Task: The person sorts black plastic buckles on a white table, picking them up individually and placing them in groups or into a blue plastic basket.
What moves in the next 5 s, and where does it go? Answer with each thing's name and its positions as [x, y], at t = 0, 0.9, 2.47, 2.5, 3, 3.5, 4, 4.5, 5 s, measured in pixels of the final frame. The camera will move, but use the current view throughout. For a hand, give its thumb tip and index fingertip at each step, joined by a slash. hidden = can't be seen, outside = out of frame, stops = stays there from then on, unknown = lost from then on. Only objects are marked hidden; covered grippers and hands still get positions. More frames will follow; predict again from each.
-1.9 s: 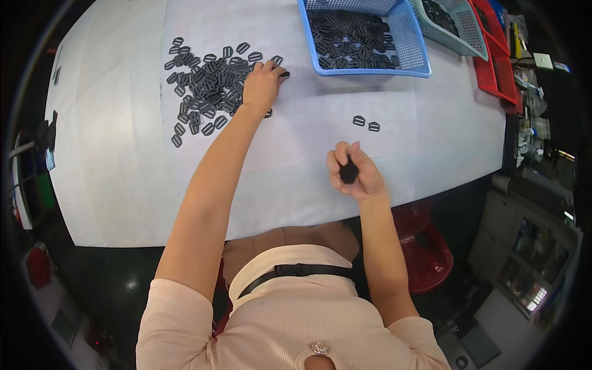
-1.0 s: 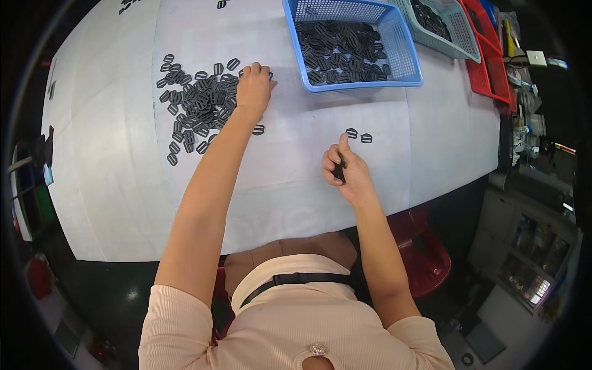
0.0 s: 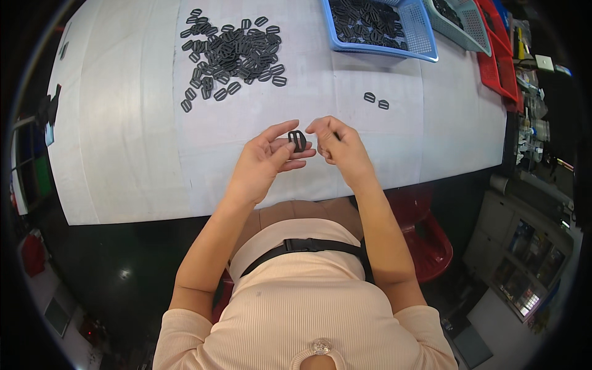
bunch of black plastic buckles: [363, 84] [392, 22] hidden hidden hidden hidden hidden hidden hidden
black plastic buckle: hidden hidden [274, 123] [274, 128] [279, 156] [293, 155] hidden hidden hidden
bunch of black plastic buckles: hidden hidden [322, 139] [321, 137] [327, 156] [313, 150] [350, 147] [345, 142] [347, 141]
black plastic buckle: hidden hidden hidden hidden [314, 137] [314, 137] [316, 137] [327, 131] [323, 135]
left hand: [294, 142]/[297, 126] [278, 74]/[266, 53] [276, 122]/[279, 115] [277, 126]/[280, 118] [282, 144]/[290, 142] [288, 144]/[292, 164] [312, 138]/[312, 130] [316, 130]/[315, 131] [313, 136]/[312, 133]
right hand: [314, 124]/[312, 136] [381, 22]/[396, 12] [326, 127]/[316, 132] [324, 127]/[313, 131] [326, 137]/[318, 156] [302, 150]/[297, 149] [360, 137]/[350, 141] [333, 132]/[329, 135] [333, 129]/[329, 133]

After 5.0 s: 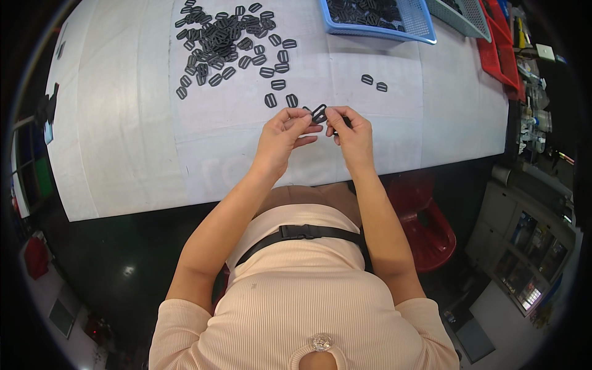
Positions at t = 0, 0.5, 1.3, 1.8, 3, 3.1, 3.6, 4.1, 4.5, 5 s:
bunch of black plastic buckles: [345, 122] [378, 117] [355, 133] [346, 125] [338, 128] [337, 128] [318, 126] [387, 5] hidden hidden
black plastic buckle: [319, 114] [378, 87] stops
black plastic buckle: hidden [305, 115] [305, 114] [318, 107] hidden hidden hidden hidden hidden hidden
black plastic buckle: [290, 43] [290, 43] [290, 43] [290, 43] [290, 43] [290, 43] [290, 43] [290, 45] [300, 59] [353, 85]
left hand: [309, 116]/[308, 114] [290, 105]/[291, 93] [302, 120]/[301, 107] [311, 111]/[307, 110] [287, 103]/[298, 111] [279, 99]/[291, 112] [315, 105]/[314, 92] [290, 52]/[286, 43] [295, 65]/[291, 59] [292, 83]/[284, 73]
right hand: [330, 109]/[326, 114] [380, 94]/[375, 102] [357, 113]/[349, 128] [354, 105]/[337, 106] [357, 99]/[327, 110] [356, 100]/[324, 108] [336, 96]/[306, 101] outside/[390, 6] [344, 71]/[352, 56] [346, 81]/[339, 79]

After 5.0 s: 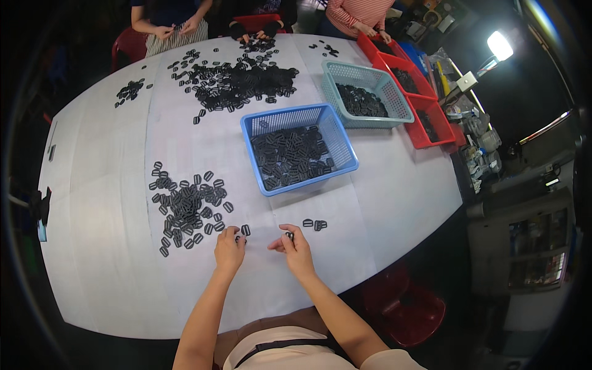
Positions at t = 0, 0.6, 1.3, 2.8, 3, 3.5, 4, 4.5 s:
bunch of black plastic buckles: hidden [282, 262] [276, 258] hidden [266, 259] [269, 260] [284, 272] hidden
black plastic buckle: hidden hidden hidden hidden [236, 243] [236, 243] [239, 238] [258, 254]
left hand: [245, 239]/[238, 231] [255, 229]/[244, 220] [264, 263]/[255, 256] [241, 247]/[241, 241] [253, 263]/[248, 254] [257, 263]/[251, 260] [241, 239]/[231, 234] [252, 251]/[254, 248]
right hand: [284, 235]/[279, 233] [276, 248]/[270, 256] [267, 256]/[270, 259] [271, 249]/[269, 252] [254, 255]/[260, 257] [264, 254]/[261, 264] [275, 249]/[274, 267] [259, 251]/[264, 254]

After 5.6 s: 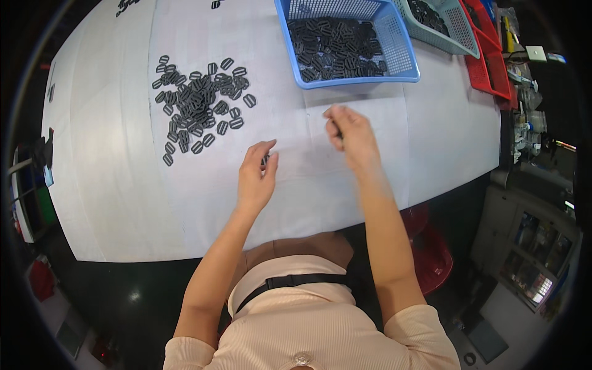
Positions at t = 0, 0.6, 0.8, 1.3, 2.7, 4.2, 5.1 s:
black plastic buckle: [265, 160] [265, 160] [267, 161] [301, 178] [335, 178] hidden hidden
bunch of black plastic buckles: hidden hidden hidden hidden hidden [323, 166] [303, 171]
left hand: [277, 157]/[277, 147] [268, 167]/[264, 155] [268, 159]/[263, 151] [292, 178]/[296, 185] [259, 176]/[259, 171] [268, 157]/[273, 136] [264, 166]/[270, 161]
right hand: [335, 104]/[328, 124] [371, 79]/[378, 69] [306, 152]/[311, 140] [311, 167]/[302, 168] [348, 174]/[354, 175] [316, 159]/[309, 170] [281, 167]/[285, 163]

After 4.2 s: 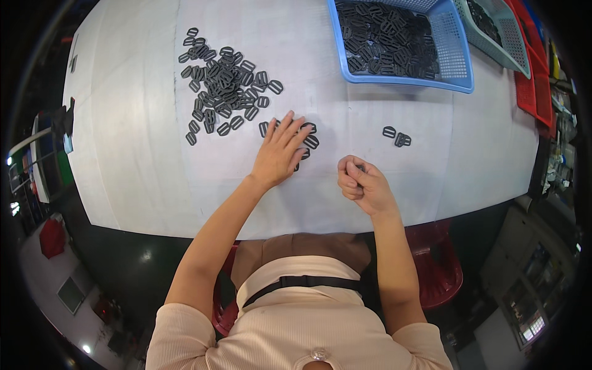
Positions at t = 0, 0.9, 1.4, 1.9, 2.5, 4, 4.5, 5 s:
bunch of black plastic buckles: [359, 169] [337, 175] [333, 192] [329, 169] [346, 196] hidden hidden hidden
black plastic buckle: [265, 129] [265, 129] [262, 130] [294, 162] hidden hidden hidden hidden
left hand: [300, 147]/[308, 126] [295, 164]/[302, 157] [271, 138]/[262, 134] [292, 164]/[293, 163] [292, 123]/[285, 117] [294, 135]/[289, 128] [320, 170]/[323, 165] [303, 128]/[299, 120]
right hand: [352, 161]/[342, 171] [313, 167]/[318, 163] [329, 169]/[326, 184] [307, 161]/[308, 157] [349, 158]/[343, 186] [393, 75]/[405, 60] [357, 152]/[348, 146] [366, 145]/[349, 161]

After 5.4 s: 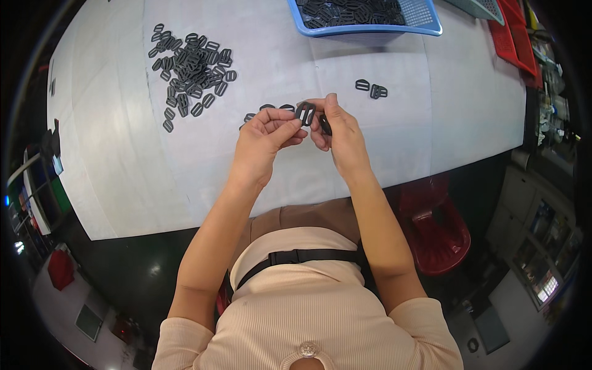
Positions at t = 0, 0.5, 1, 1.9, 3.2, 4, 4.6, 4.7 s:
black plastic buckle: [287, 107] [287, 107] [286, 108] [312, 145] hidden hidden hidden hidden
bunch of black plastic buckles: [325, 125] [320, 136] [332, 132] hidden [318, 145] [315, 149] [306, 145] [293, 140]
black plastic buckle: hidden hidden hidden [267, 111] [266, 109] [254, 141] hidden hidden
black plastic buckle: hidden hidden hidden [276, 123] [276, 123] [276, 123] [279, 135] [281, 130]
left hand: [296, 120]/[291, 116] [311, 146]/[305, 142] [285, 113]/[281, 105] [294, 147]/[294, 129] [266, 111]/[261, 100] [249, 126]/[261, 146] [264, 135]/[284, 128] [267, 132]/[283, 124]
right hand: [327, 97]/[305, 108] [319, 113]/[317, 132] [334, 114]/[322, 120] [315, 129]/[318, 147] [313, 134]/[309, 145] [319, 121]/[295, 129] [301, 133]/[293, 141] [294, 133]/[288, 144]

